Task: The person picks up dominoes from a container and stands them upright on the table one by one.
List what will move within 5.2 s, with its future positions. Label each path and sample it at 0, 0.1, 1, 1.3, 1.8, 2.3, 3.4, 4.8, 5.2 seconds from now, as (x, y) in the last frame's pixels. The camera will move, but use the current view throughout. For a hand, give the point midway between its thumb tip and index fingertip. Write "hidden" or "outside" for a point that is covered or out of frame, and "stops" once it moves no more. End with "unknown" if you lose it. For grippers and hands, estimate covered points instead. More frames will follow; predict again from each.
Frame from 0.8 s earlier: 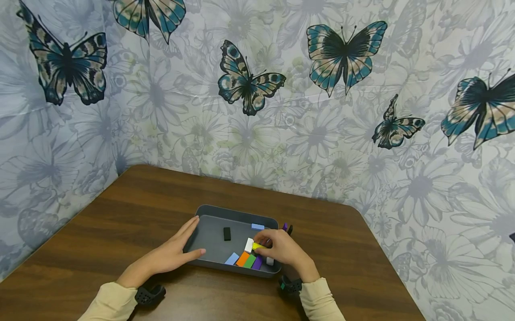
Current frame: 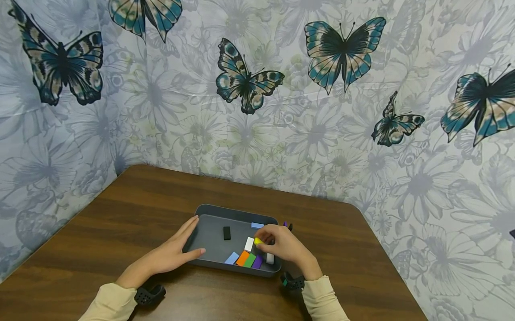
yellow domino: (258, 242) (258, 241) (263, 235) (266, 232) (270, 228) (273, 226) (285, 219) (295, 216) (298, 216)
right hand: (255, 245) (255, 245) (261, 238) (264, 236) (268, 231) (272, 229) (283, 221) (295, 215) (298, 216)

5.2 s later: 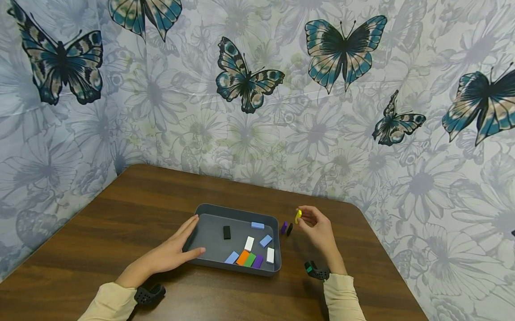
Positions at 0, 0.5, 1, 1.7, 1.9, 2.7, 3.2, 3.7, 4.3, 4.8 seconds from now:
yellow domino: (299, 216) (300, 218) (299, 221) (296, 228) stops
right hand: (299, 215) (301, 217) (300, 221) (297, 227) (296, 227) (295, 232) (294, 231) (296, 221) (283, 218) (271, 222)

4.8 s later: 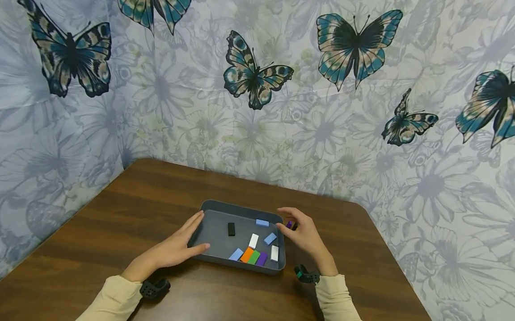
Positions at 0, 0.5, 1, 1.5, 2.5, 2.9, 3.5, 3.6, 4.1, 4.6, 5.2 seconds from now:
right hand: (277, 220) (268, 225) (257, 232) (247, 242) (236, 255) (236, 257) stops

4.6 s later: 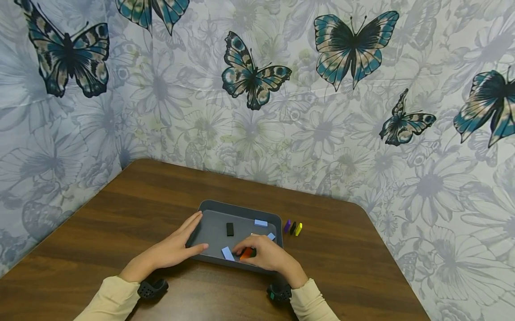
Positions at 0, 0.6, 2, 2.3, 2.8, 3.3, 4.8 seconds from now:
orange domino: (246, 253) (247, 252) (246, 255) (245, 254) (245, 249) (249, 243) (258, 231)
right hand: (234, 260) (234, 259) (241, 260) (240, 259) (241, 253) (245, 247) (256, 235)

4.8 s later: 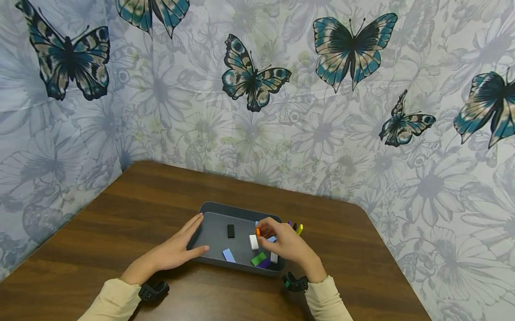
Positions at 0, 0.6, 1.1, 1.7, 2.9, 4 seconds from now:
orange domino: (258, 233) (262, 230) (266, 227) (274, 222) (292, 215) (305, 215)
right hand: (257, 237) (260, 235) (264, 233) (271, 227) (290, 220) (304, 218)

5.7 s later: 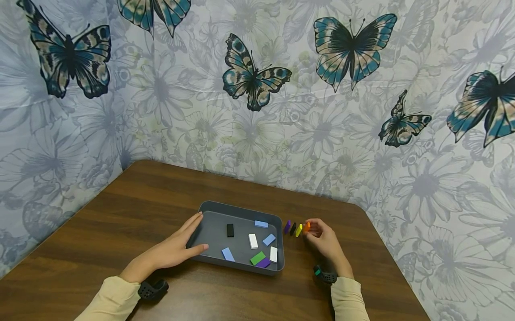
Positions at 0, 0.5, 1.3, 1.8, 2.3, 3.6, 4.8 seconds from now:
right hand: (306, 230) (305, 234) (305, 236) (303, 236) (303, 236) (302, 232) (296, 217)

